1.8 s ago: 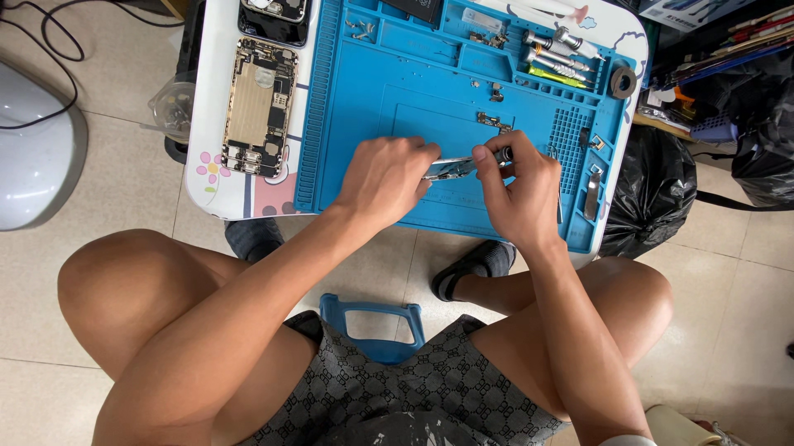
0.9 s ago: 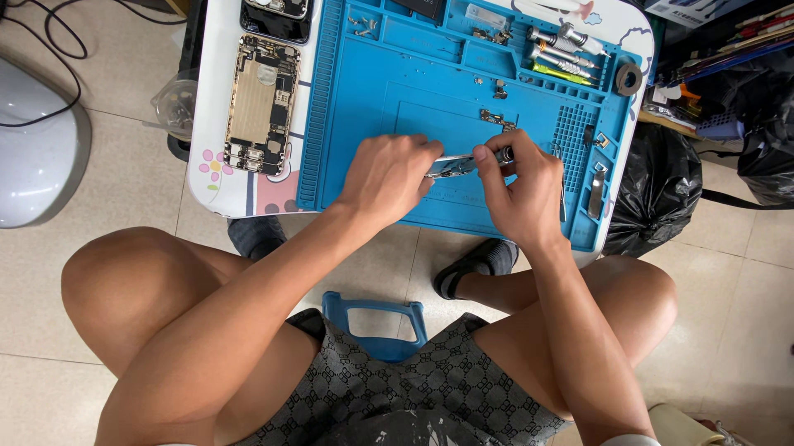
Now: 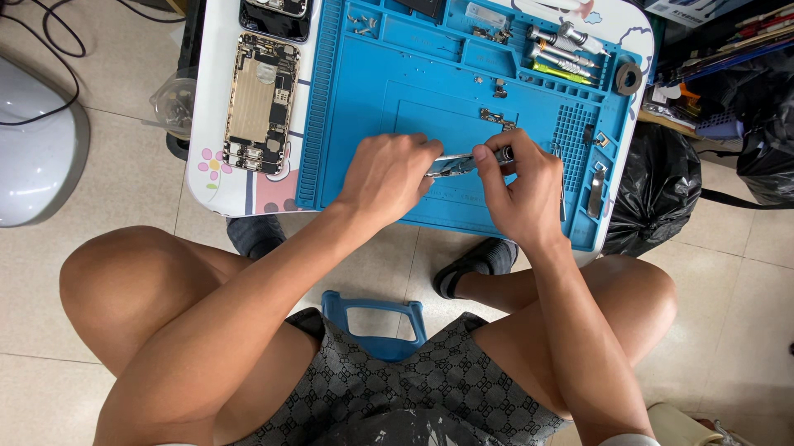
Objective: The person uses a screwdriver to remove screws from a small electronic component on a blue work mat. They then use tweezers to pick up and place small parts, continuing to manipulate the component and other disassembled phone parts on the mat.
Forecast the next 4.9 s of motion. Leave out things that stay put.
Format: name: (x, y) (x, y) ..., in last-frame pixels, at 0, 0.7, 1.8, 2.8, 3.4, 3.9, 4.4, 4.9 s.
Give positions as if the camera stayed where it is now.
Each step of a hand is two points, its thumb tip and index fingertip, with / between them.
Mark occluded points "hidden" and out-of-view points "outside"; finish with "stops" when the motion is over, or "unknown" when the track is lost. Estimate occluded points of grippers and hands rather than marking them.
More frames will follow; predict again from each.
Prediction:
silver phone back housing: (448, 166) (447, 166) (438, 169) (440, 153) (448, 152) (445, 145) (512, 111) (512, 111)
blue-grey precision screwdriver: (495, 156) (493, 158) hidden (535, 202) (454, 218) (446, 211) (500, 166) (513, 149)
left hand: (423, 177)/(434, 157) (422, 176)/(434, 155) (422, 170)/(440, 156) (428, 172)/(433, 136) (431, 172)/(436, 135) (427, 175)/(429, 127) (481, 174)/(492, 168) (485, 147)/(494, 151)
right hand: (482, 145)/(483, 154) (481, 146)/(483, 157) (461, 149)/(472, 159) (567, 161)/(535, 186) (448, 215)/(447, 211) (454, 213)/(455, 208) (491, 172)/(478, 182) (499, 152)/(485, 163)

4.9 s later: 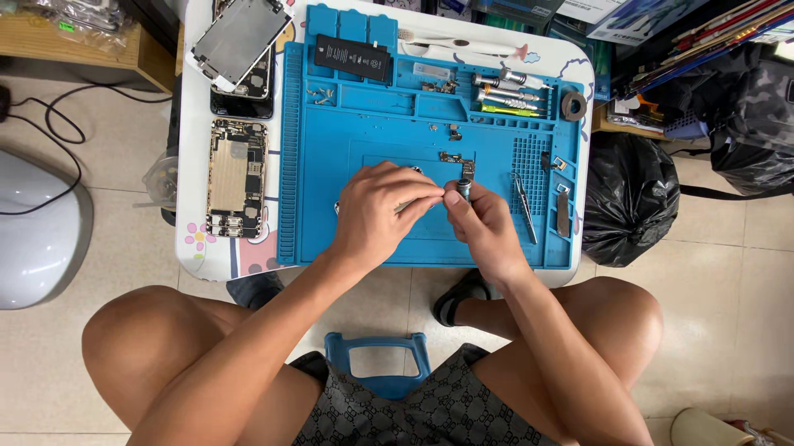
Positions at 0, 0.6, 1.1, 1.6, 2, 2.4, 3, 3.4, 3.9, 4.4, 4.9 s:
blue-grey precision screwdriver: (463, 188) (485, 188) (512, 180) (516, 200) (508, 206) (505, 208) (503, 205) (508, 196) (500, 191) stops
left hand: (433, 192)/(440, 195) (415, 172)/(416, 175) (411, 178)/(418, 181) (430, 198)/(437, 197) (434, 198)/(439, 196) (434, 200)/(439, 196) (433, 201)/(438, 191) (433, 210)/(431, 179) (432, 202)/(435, 191) stops
right hand: (450, 192)/(441, 203) (458, 179)/(443, 174) (545, 170)/(489, 171) (488, 193)/(483, 192) (478, 200)/(478, 196) (472, 202)/(475, 201) (470, 200)/(471, 196) (480, 189)/(476, 189) (477, 182)/(468, 191) (474, 185)/(466, 192) (469, 190)/(464, 197)

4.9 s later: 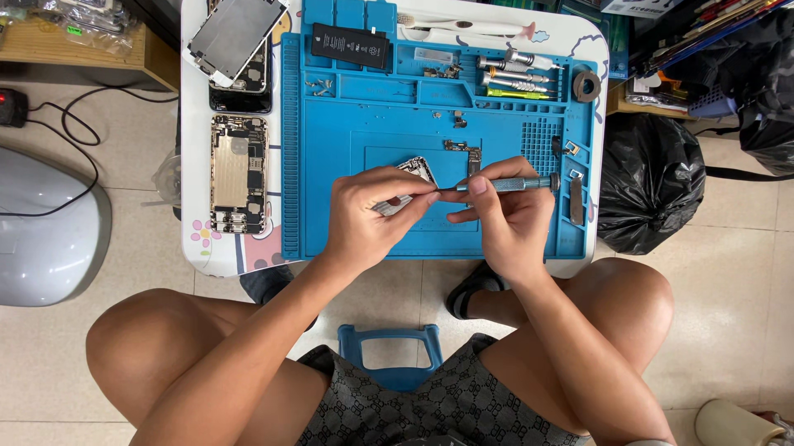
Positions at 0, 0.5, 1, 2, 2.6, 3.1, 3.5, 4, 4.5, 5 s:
silver phone back housing: (413, 170) (413, 170) (399, 191) (405, 205) (404, 204) (403, 204) (402, 203) (401, 204) (398, 197) (407, 193)
blue-grey precision screwdriver: (506, 185) (506, 183) (497, 173) (454, 194) (451, 196) (449, 197) (447, 198) (447, 204) (469, 196) (484, 206)
left hand: (432, 189)/(440, 189) (436, 196)/(438, 182) (386, 228)/(373, 179) (394, 210)/(399, 205) (399, 209)/(400, 212) (399, 207)/(399, 211) (400, 207)/(398, 211) (392, 206)/(396, 215) (398, 209)/(403, 168) (399, 208)/(410, 213)
right hand: (475, 179)/(470, 187) (474, 178)/(470, 184) (473, 171)/(477, 176) (434, 192)/(439, 191) (428, 193)/(441, 190) (425, 194)/(438, 191) (422, 197)/(438, 193) (425, 204)/(435, 201) (446, 199)/(454, 188) (466, 211)/(469, 202)

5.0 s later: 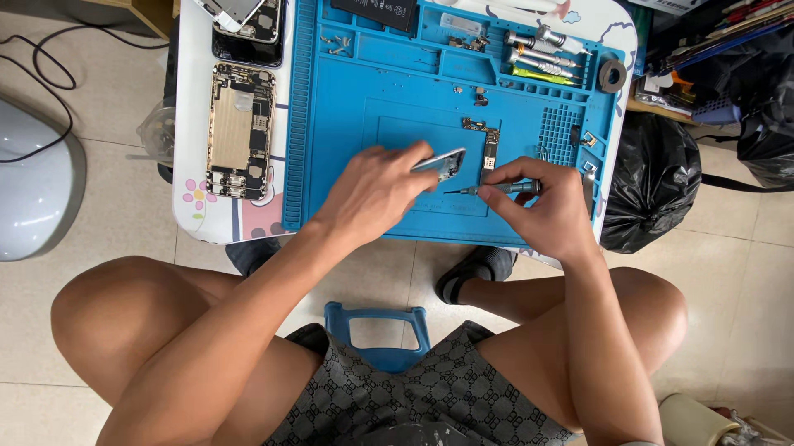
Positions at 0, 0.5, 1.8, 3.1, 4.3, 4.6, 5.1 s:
blue-grey precision screwdriver: (502, 188) (484, 198) (483, 198) (471, 163) (463, 166) (467, 167) (471, 165)
left hand: (412, 184)/(424, 190) (423, 198)/(425, 196) (422, 195)/(421, 195) (409, 182)/(408, 194) stops
right hand: (483, 192)/(487, 183) (470, 203)/(469, 192) (470, 200)/(467, 188) (453, 160)/(458, 162) (447, 163)/(454, 163) (444, 166)/(456, 160) (453, 165)/(459, 163)

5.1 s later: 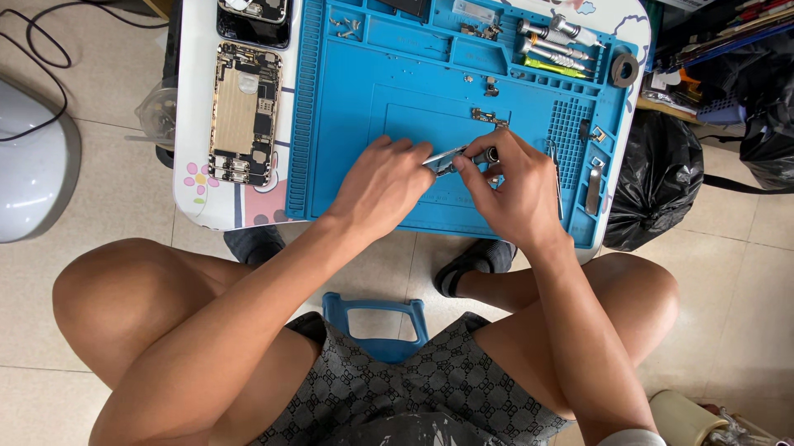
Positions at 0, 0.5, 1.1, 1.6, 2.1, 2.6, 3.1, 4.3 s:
right hand: (463, 157)/(469, 155) (462, 157)/(470, 154) (464, 156)/(470, 154) (466, 156)/(470, 154) (469, 156)/(477, 152) (463, 158)/(469, 156) (457, 162)/(470, 151) (440, 154)/(440, 137)

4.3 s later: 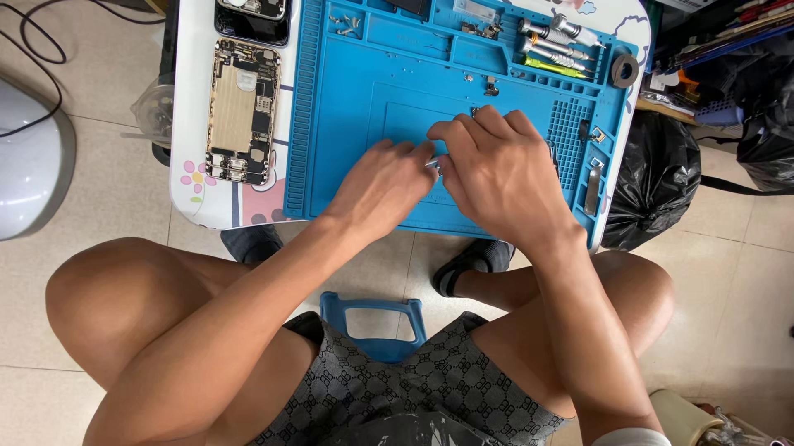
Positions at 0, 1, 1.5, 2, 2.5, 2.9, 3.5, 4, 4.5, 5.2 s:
silver phone back housing: (432, 162) (431, 161) (433, 158) (432, 160) (428, 162) (435, 160) (429, 150) (419, 153) (424, 153) (428, 153)
blue-grey precision screwdriver: hidden hidden hidden (453, 149) (454, 160) (455, 168) hidden hidden hidden hidden
left hand: (407, 170)/(422, 179) (408, 170)/(421, 177) (407, 172)/(421, 177) (410, 170)/(420, 180) (411, 172)/(420, 184) (411, 170)/(415, 184) (405, 161)/(411, 180) (392, 164)/(392, 187) stops
right hand: (442, 153)/(442, 137) (445, 141)/(450, 143) (445, 148)/(448, 151) (458, 155)/(460, 154) (451, 150)/(461, 167) (465, 172)/(469, 169) (450, 159)/(462, 162) (438, 145)/(447, 152) (443, 138)/(449, 151) (455, 142)/(458, 148)

